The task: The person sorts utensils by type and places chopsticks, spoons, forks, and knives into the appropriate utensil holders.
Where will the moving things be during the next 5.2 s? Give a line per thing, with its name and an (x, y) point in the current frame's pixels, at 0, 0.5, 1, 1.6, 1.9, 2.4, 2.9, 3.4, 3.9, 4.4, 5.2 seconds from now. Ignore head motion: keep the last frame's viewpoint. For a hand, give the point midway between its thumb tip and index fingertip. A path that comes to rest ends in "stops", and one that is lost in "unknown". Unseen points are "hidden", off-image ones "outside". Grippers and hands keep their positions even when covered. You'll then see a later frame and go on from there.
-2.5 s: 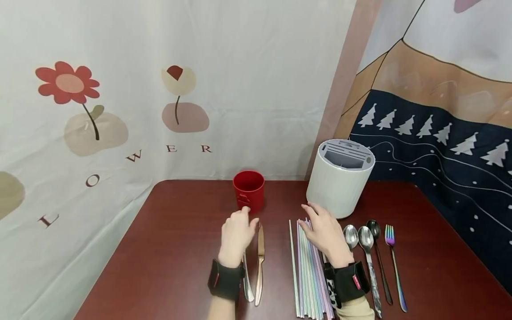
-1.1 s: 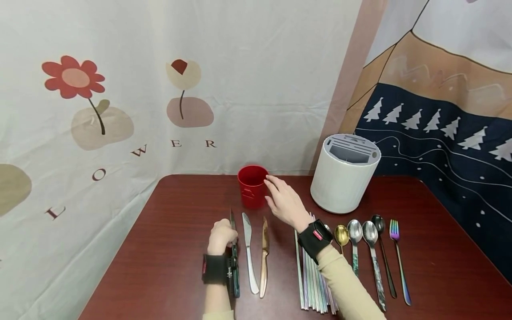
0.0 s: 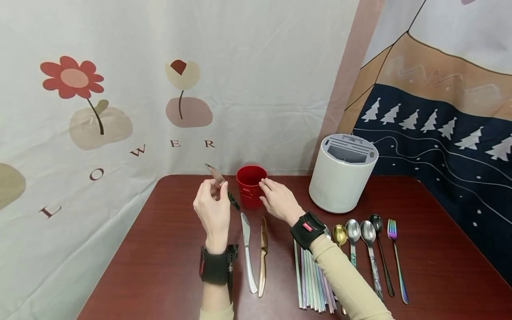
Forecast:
green-handled table knife: (227, 192) (234, 169) (240, 175) (243, 179) stops
silver table knife: (247, 253) (247, 253) (247, 253) (247, 253) (247, 253) (247, 253) (247, 253) (249, 255) (248, 254) (249, 243) (243, 203)
left hand: (224, 183) (232, 168) (242, 173) (243, 181) (243, 184) (246, 213) (248, 233) (248, 233) (249, 235) (250, 223) (244, 195)

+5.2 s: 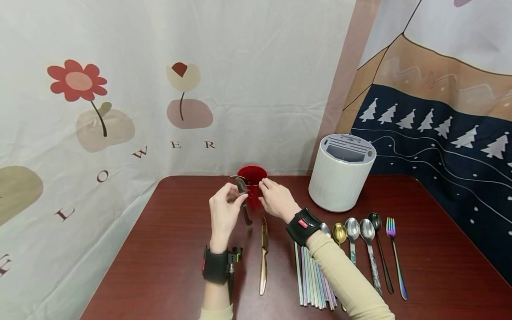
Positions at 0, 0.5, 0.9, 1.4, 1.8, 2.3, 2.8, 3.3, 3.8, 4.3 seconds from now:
silver table knife: (244, 201) (239, 190) (240, 185) (242, 183) stops
left hand: (245, 194) (240, 186) (239, 184) (247, 183) (250, 182) (248, 186) (254, 201) (260, 233) (267, 237) (266, 235)

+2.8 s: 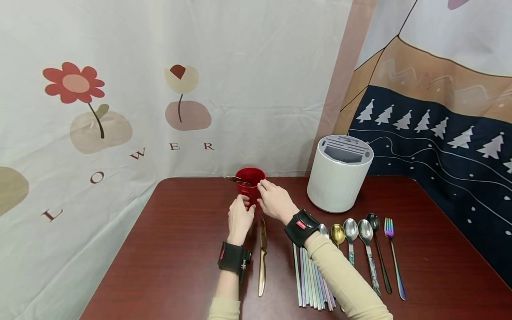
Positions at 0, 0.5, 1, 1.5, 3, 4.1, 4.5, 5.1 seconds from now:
gold table knife: (263, 255) (263, 255) (264, 254) (263, 252) (248, 217) (247, 195) (245, 187) (245, 187)
left hand: (252, 202) (258, 234) (266, 238) (265, 236) (247, 204) (247, 191) (246, 186) (245, 188)

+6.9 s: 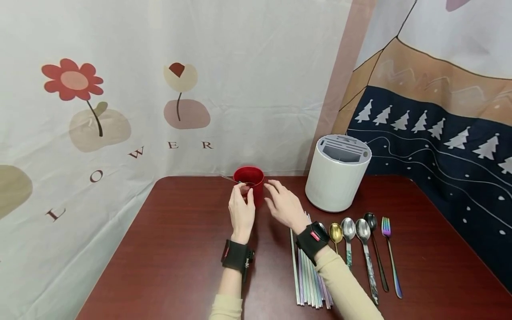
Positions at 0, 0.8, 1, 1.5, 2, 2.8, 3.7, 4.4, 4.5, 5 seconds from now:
iridescent fork: (391, 255) (391, 255) (391, 255) (391, 255) (390, 252) (406, 231) (427, 196) (410, 159) (398, 158) (366, 156)
left hand: (250, 187) (256, 191) (258, 191) (262, 193) (280, 189) (327, 158) (337, 160) stops
right hand: (267, 192) (348, 207) (373, 220) (393, 247) (395, 248) (414, 226) (435, 195) (413, 157) (402, 155) (374, 154)

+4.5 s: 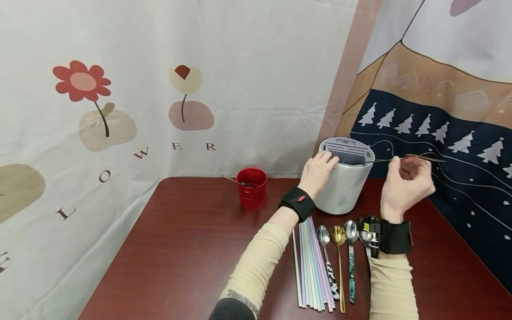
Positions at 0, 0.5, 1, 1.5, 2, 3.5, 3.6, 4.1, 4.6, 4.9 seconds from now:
iridescent fork: (401, 159) (369, 158) (349, 162) stops
black long spoon: (379, 252) (379, 252) (379, 252) (379, 252) (379, 252) (384, 251) (385, 248) (397, 227) (406, 201) (416, 189)
right hand: (405, 157) (377, 156) (377, 167) (376, 190) (373, 214) (387, 245) (388, 243) (404, 220) (412, 199) (422, 186)

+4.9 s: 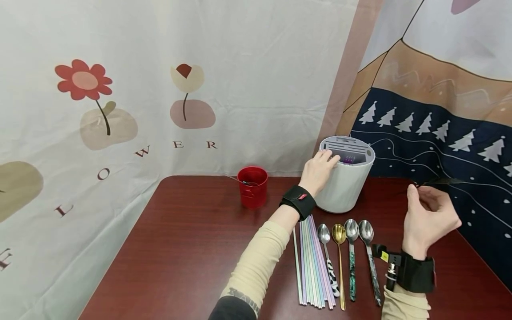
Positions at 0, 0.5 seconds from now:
black long spoon: (415, 187) (413, 156)
right hand: (422, 185) (417, 152)

